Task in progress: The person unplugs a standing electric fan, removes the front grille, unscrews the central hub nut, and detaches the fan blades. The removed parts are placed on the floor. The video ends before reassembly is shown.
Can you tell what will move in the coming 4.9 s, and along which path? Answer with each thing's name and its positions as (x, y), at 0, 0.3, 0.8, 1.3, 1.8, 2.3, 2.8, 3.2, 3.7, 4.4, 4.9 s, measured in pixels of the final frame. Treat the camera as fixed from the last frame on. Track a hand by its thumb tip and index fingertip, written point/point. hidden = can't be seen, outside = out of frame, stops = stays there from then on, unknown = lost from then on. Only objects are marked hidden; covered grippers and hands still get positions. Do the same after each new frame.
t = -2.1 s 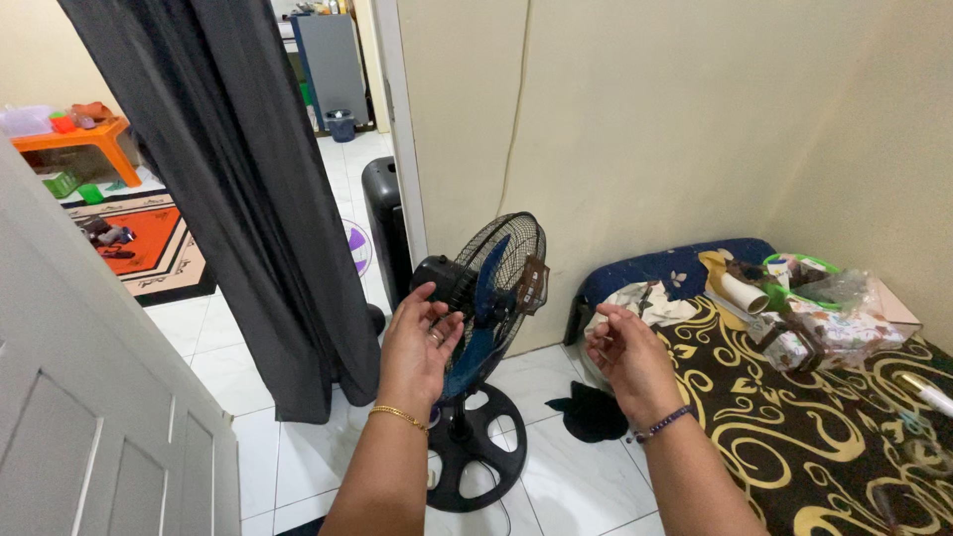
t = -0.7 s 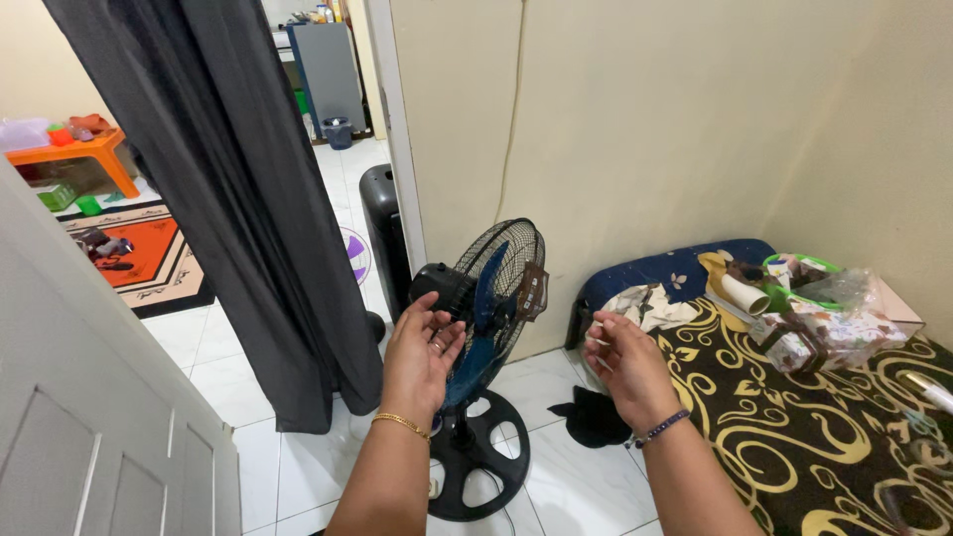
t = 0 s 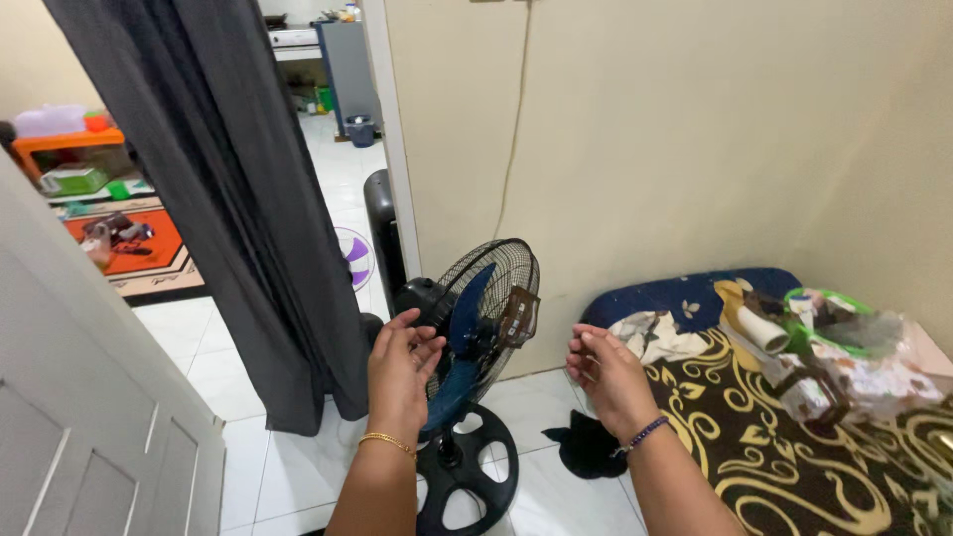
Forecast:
black standing fan with blue blades: (469, 335) (469, 335) (471, 316) (473, 319) (478, 325) (475, 331) (473, 332) (444, 398) stops
brown plastic packet: (517, 317) (517, 317) (517, 317) (517, 317) (517, 317) (518, 328) (519, 321) (521, 313) (668, 384) (921, 516) (852, 518)
left hand: (406, 328)/(416, 314) (457, 319)/(442, 298) (483, 329)/(448, 276) (451, 320)/(439, 271) (439, 330)/(430, 282) (450, 337)/(436, 293) (447, 337)/(432, 292) (515, 325)/(492, 278) (651, 384)/(649, 376) (841, 488)/(839, 468) (806, 500)/(807, 491)
right hand: (587, 337)/(577, 331) (566, 285)/(561, 274) (531, 259)/(520, 210) (538, 273)/(534, 234) (533, 284)/(537, 242) (523, 294)/(527, 292) (523, 282)/(527, 282) (546, 273)/(547, 275) (700, 354)/(697, 356) outside outside

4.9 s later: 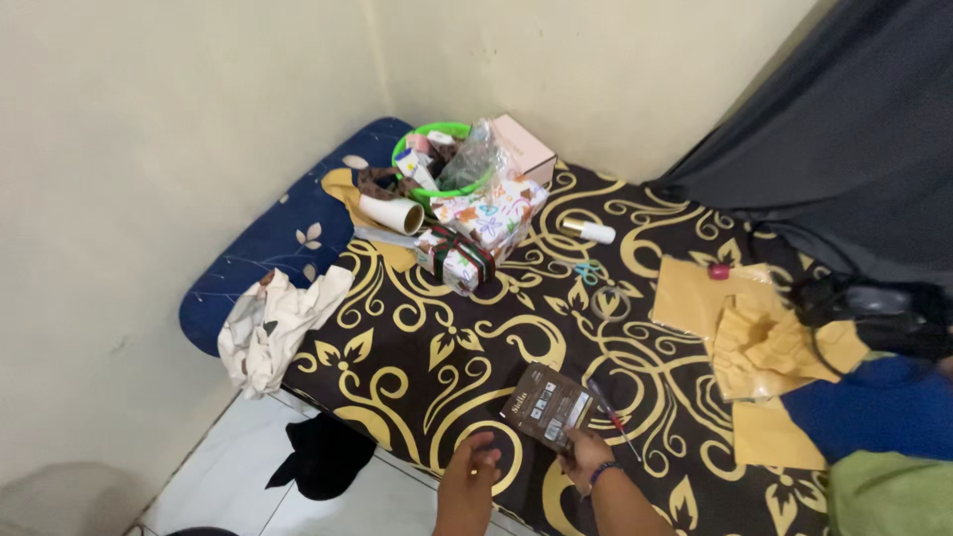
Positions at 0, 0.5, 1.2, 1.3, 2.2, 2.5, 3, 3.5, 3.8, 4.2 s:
screwdriver with red and purple handle: (610, 414) (592, 390) (608, 450) (600, 465) outside outside outside outside outside outside
left hand: (491, 455)/(491, 434) (501, 444)/(502, 431) (489, 465)/(490, 448) (480, 473)/(479, 457) outside outside outside outside outside outside
right hand: (564, 422)/(562, 424) (582, 416)/(588, 403) (609, 455)/(599, 441) (597, 474)/(591, 468) outside outside outside outside outside outside

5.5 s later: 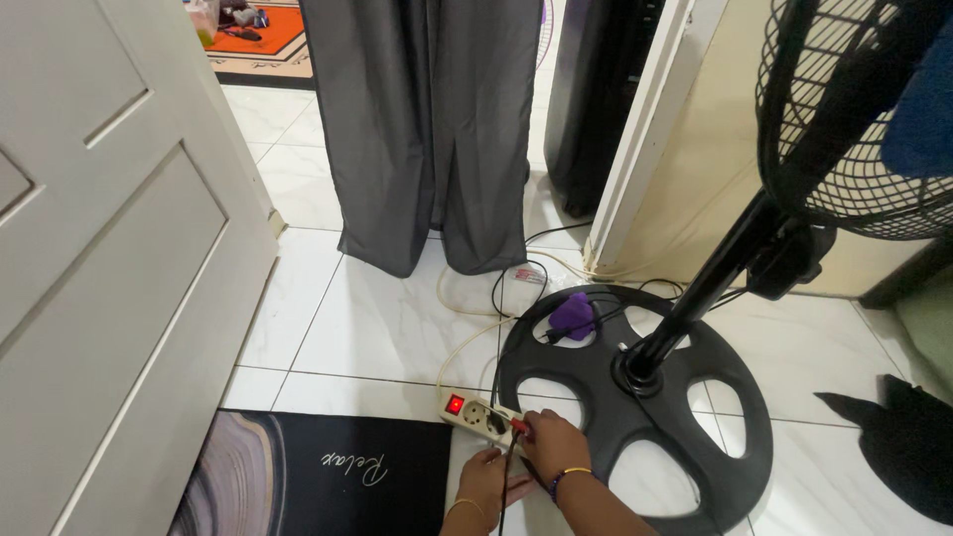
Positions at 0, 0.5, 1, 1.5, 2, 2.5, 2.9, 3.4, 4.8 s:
screwdriver with red and purple handle: (515, 424) (539, 412) (544, 395) (534, 381) (501, 382) (555, 404) (603, 410) (814, 372) (822, 425)
cream power strip with red switch: (482, 418) (487, 425) (471, 437) (455, 408) (455, 395) (426, 438) (421, 433) (443, 444) (443, 444)
black plug with cord: (497, 421) (497, 421) (497, 421) (497, 421) (471, 398) (535, 421) (528, 425) stops
black plug with cord: (520, 435) (517, 431) (528, 410) hidden hidden hidden hidden hidden hidden
left hand: (503, 458)/(504, 450) (511, 444)/(511, 452) (497, 462)/(467, 452) (473, 444)/(437, 419) (470, 439)/(439, 409) (429, 460)/(402, 448) (432, 464)/(412, 445) (618, 346)/(627, 317) (486, 342)/(483, 337)
right hand: (522, 437)/(527, 427) (525, 427)/(528, 427) (529, 407)/(535, 400) (510, 393)/(514, 398) (483, 387)/(485, 394) (541, 416)/(544, 408) (586, 417)/(584, 411) (778, 358)/(766, 368) (785, 422)/(769, 427)

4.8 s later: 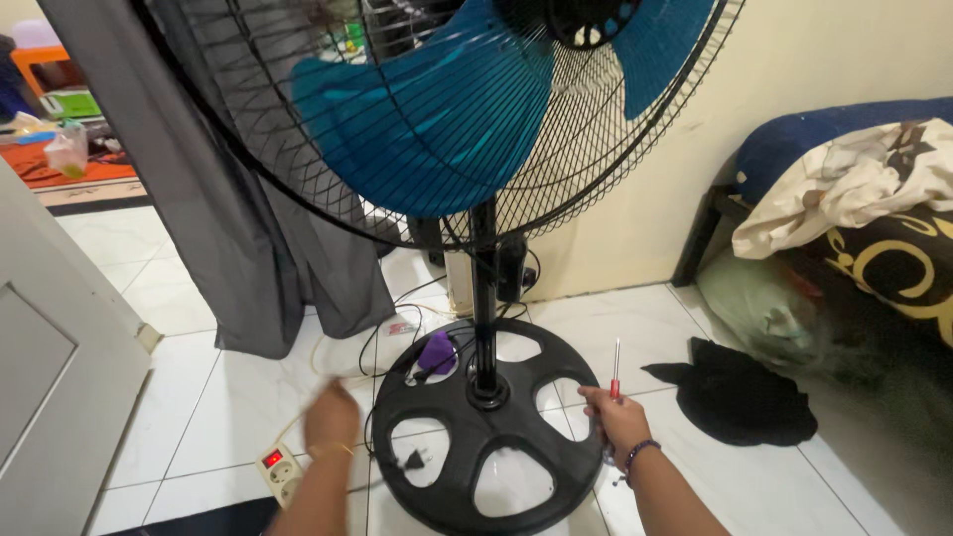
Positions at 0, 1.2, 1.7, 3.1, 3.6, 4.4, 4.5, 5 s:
black standing fan with blue blades: (499, 134) (481, 72) (529, 20) (520, 0) outside outside stops
screwdriver with red and purple handle: (615, 387) (625, 344) (658, 254) (658, 218) (684, 210) (730, 289) (729, 351) (700, 527)
left hand: (338, 386)/(340, 383) (440, 286)/(427, 270) (385, 260)/(383, 242) (285, 192)/(237, 169) (273, 200)/(245, 174) (637, 286)/(642, 237) (663, 344)/(669, 314) (648, 456)/(663, 443)
right hand: (588, 392)/(583, 400) (603, 335)/(589, 334) (626, 238)/(621, 251) (627, 190)/(628, 194) (656, 188)/(640, 190) (739, 276)/(713, 277) (733, 338)/(716, 340) outside

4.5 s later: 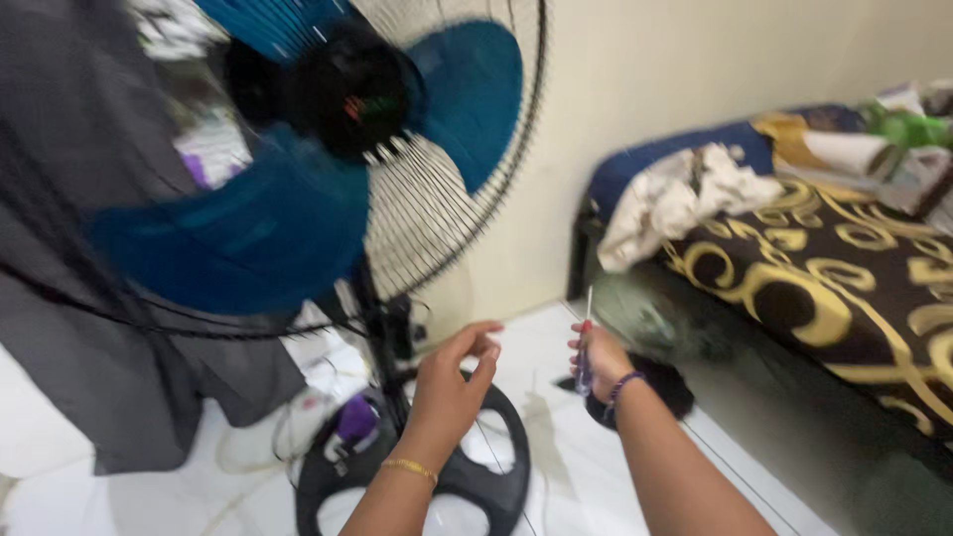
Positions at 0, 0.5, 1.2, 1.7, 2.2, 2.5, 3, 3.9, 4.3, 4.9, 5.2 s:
black standing fan with blue blades: (345, 104) (345, 104) (345, 104) (345, 104) (345, 104) (345, 104) (376, 123) (384, 127) (391, 121) (396, 115) (390, 122)
screwdriver with red and purple handle: (585, 339) (601, 494) (571, 503) hidden hidden hidden hidden hidden hidden hidden hidden
left hand: (491, 353)/(494, 327) (526, 445)/(537, 431) (496, 435)/(503, 423) (436, 330)/(447, 294) outside outside outside outside outside outside outside
right hand: (586, 328)/(575, 333) (599, 519)/(605, 504) (563, 525)/(578, 503) (583, 309)/(575, 326) outside outside outside outside outside outside outside

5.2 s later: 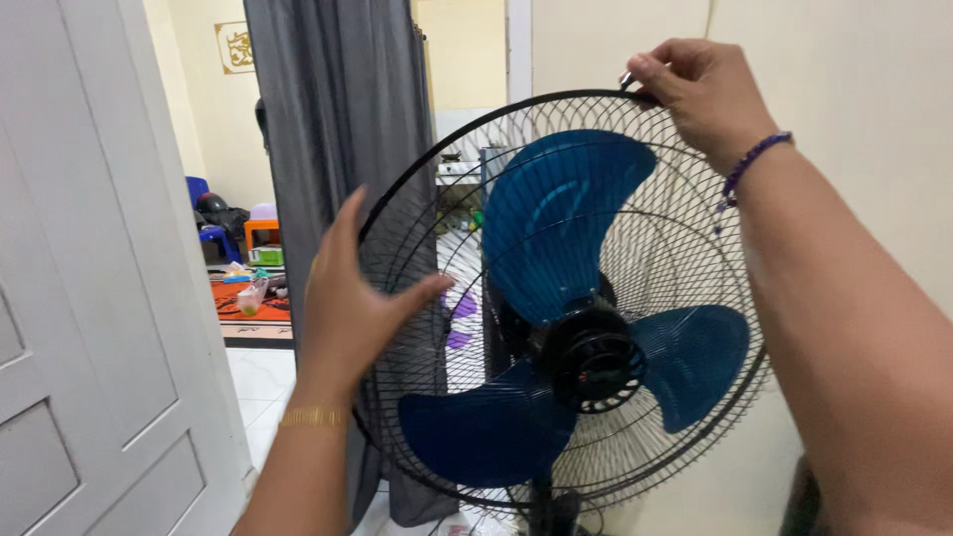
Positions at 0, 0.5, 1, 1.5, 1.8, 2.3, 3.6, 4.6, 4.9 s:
black standing fan with blue blades: (585, 354) (570, 345) (529, 358) (521, 369) (524, 368) (522, 370) (518, 374) stops
left hand: (453, 288)/(359, 195) (418, 309)/(346, 257) (414, 310)/(342, 249) (413, 314)/(340, 247) (411, 313)/(335, 246) (413, 313)/(337, 249) (312, 173)/(352, 183) (321, 136)/(353, 152) (348, 175)/(351, 194)
right hand: (635, 63)/(633, 72) (490, 103)/(511, 71) (389, 173)/(398, 169) (383, 179)/(385, 169) (378, 177)/(389, 173) (375, 174)/(406, 158) (405, 133)/(433, 128) (402, 127)/(432, 134) (399, 131)/(429, 137)

